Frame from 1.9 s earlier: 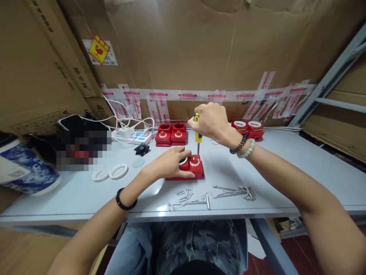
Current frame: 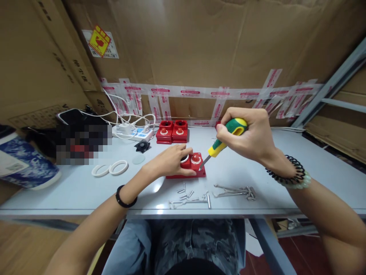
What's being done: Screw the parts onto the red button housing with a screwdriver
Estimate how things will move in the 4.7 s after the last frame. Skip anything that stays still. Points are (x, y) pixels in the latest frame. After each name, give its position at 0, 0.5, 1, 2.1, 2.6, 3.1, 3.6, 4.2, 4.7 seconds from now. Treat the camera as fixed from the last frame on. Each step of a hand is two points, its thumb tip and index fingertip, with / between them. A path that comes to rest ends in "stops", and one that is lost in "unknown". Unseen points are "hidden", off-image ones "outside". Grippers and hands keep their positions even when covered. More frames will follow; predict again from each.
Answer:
green and yellow screwdriver: (220, 143) (222, 143) (218, 143) (209, 140) (207, 141) (203, 140) (207, 141) (213, 142) (211, 140)
right hand: (218, 127)/(224, 134) (220, 127)/(227, 132) (216, 130)/(221, 135) (197, 126)/(212, 127) (197, 129)/(202, 128) (196, 137)/(186, 121) (199, 140)/(195, 131) (206, 140)/(205, 126) (204, 144)/(200, 126)

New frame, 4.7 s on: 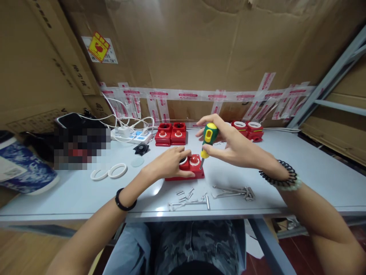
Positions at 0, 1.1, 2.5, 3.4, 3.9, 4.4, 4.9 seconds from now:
green and yellow screwdriver: (208, 142) (206, 141) (205, 142) (229, 125) (234, 132) (240, 141) (240, 140)
red button housing with white ring: (188, 167) (188, 167) (188, 167) (182, 163) (175, 162) (182, 166) (186, 167)
left hand: (195, 175)/(189, 160) (195, 175)/(189, 160) (195, 175)/(190, 159) (183, 167)/(188, 152) (179, 162)/(182, 146) (190, 159)/(180, 152) (197, 156)/(186, 147)
right hand: (201, 146)/(197, 129) (198, 142)/(196, 127) (193, 140)/(200, 130) (221, 119)/(227, 109) (226, 128)/(231, 119) (226, 134)/(230, 126) (227, 134)/(231, 128)

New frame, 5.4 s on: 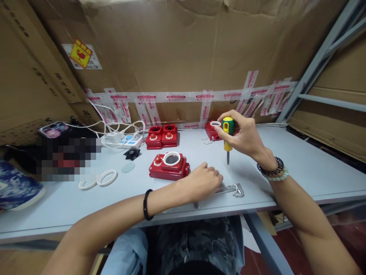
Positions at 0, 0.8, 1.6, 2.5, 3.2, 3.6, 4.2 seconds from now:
green and yellow screwdriver: (228, 135) (239, 140) (224, 148) (221, 156) (231, 141) (219, 138) (214, 137)
small metal hammer on chain: (228, 188) (213, 151) (203, 130) (200, 168) (202, 168) (203, 162) (203, 162)
left hand: (220, 189)/(216, 186) (205, 148)/(202, 151) (210, 166)/(212, 163) (187, 151)/(181, 160) (182, 150)/(187, 143) (182, 153)/(182, 141) (183, 151)/(179, 136)
right hand: (215, 130)/(219, 124) (213, 132)/(215, 131) (202, 140)/(208, 141) (219, 167)/(220, 165) (223, 130)/(222, 135) (225, 116)/(226, 125) (220, 120)/(222, 128)

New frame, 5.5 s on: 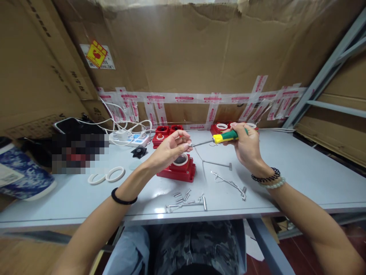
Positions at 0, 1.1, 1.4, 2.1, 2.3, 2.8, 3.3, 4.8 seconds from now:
green and yellow screwdriver: (223, 137) (227, 136) (226, 138) (224, 139) (225, 139) (220, 140) (215, 142) (213, 144)
red button housing with white ring: (178, 167) (178, 166) (173, 151) (173, 149) (172, 149) (171, 148) (168, 150) (166, 149)
left hand: (192, 145)/(187, 139) (180, 179)/(187, 152) (178, 162)/(178, 142) (176, 161)/(175, 139) (175, 160)/(175, 138) (176, 159)/(174, 137) (173, 158)/(171, 139) (173, 158)/(172, 139)
right hand: (232, 122)/(233, 129) (234, 122)/(235, 127) (232, 122)/(234, 129) (231, 124)/(233, 130) (232, 123)/(234, 130) (226, 132)/(232, 128) (217, 138)/(225, 147) (216, 136)/(225, 147)

